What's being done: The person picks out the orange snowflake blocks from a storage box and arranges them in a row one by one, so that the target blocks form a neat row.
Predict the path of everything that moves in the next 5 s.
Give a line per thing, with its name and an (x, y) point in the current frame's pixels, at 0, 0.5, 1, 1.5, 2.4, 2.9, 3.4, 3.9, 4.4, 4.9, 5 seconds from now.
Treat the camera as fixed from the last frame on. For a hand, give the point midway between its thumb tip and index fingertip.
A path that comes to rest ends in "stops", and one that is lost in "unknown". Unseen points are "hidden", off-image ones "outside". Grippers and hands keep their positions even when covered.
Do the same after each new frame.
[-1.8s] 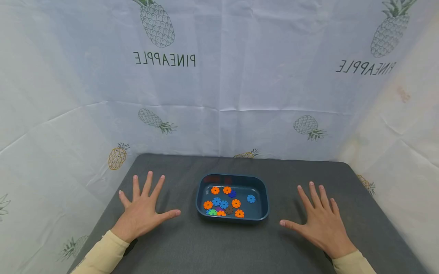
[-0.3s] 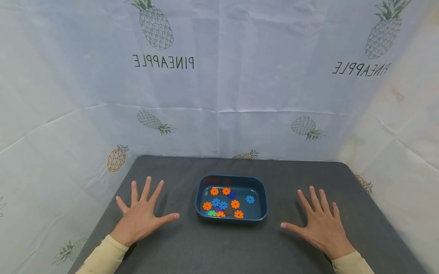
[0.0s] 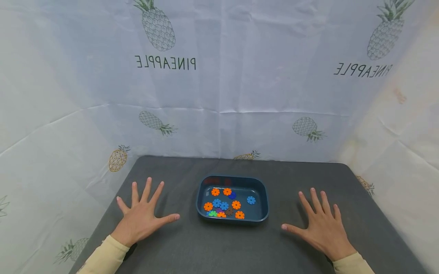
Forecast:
orange snowflake block: (240, 215) (240, 215) (240, 215) (240, 215) (236, 215) (235, 215) (236, 215) (236, 215) (236, 214) (241, 202) (242, 199)
right hand: (295, 211) (295, 212) (285, 197) (254, 192) (235, 218) (234, 218) (233, 217) (236, 217) (236, 217) (241, 207) (243, 205)

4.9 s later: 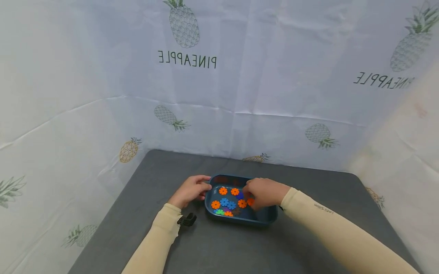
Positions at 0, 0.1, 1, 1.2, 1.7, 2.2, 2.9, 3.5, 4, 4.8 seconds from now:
orange snowflake block: (250, 202) (252, 200) (279, 192) (282, 195) (279, 199) stops
orange snowflake block: (242, 204) (242, 204) (242, 204) (242, 204) (242, 204) (242, 204) (242, 204) (242, 204) (236, 201) (237, 196)
right hand: (251, 208) (252, 206) (278, 193) (281, 196) (278, 201) (278, 203) (273, 191) (235, 203) (233, 207) (234, 202)

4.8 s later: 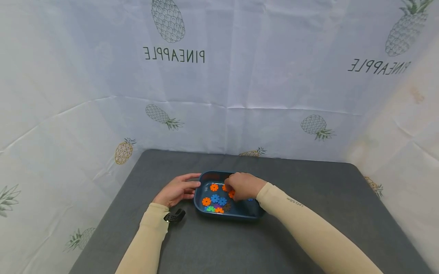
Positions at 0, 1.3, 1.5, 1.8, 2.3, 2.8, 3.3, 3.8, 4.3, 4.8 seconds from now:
orange snowflake block: (232, 194) (250, 183) (260, 182) (274, 187) (286, 194) (286, 196) (285, 196) (285, 197) (285, 198) hidden
right hand: (231, 200) (249, 185) (260, 184) (273, 189) (285, 195) (285, 198) (285, 199) (284, 199) (287, 197) (252, 180)

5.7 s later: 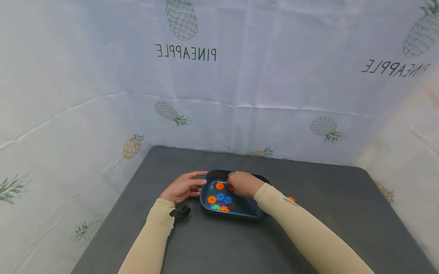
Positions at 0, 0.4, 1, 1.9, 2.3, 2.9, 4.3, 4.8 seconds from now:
orange snowflake block: (231, 187) (231, 190) (230, 191) (241, 181) (254, 179) (291, 188) (302, 199) (301, 200)
right hand: (230, 192) (229, 195) (230, 195) (239, 184) (253, 181) (290, 189) (302, 201) (301, 197)

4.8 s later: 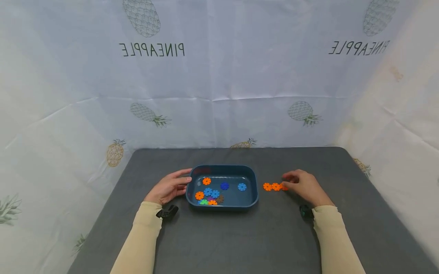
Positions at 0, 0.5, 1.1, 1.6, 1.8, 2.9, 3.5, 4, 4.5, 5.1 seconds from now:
orange snowflake block: (206, 181) (206, 181) (206, 181) (206, 183) (206, 185) (222, 173) (273, 171) (291, 181) (292, 184) (293, 185)
right hand: (283, 184) (247, 169) (204, 183) (203, 187) (203, 188) (222, 174) (275, 173) (293, 184) (295, 186) (295, 187)

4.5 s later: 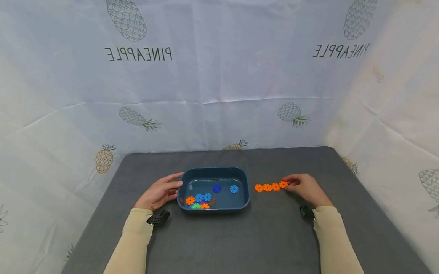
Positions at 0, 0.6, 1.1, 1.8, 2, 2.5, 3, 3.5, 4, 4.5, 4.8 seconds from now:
orange snowflake block: (204, 206) (204, 206) (204, 206) (204, 206) (204, 206) (204, 206) (204, 204) (202, 193) (219, 177) (252, 173) (271, 176)
right hand: (286, 186) (286, 187) (269, 179) (202, 200) (199, 209) (199, 209) (199, 209) (199, 197) (218, 180) (252, 175) (271, 178)

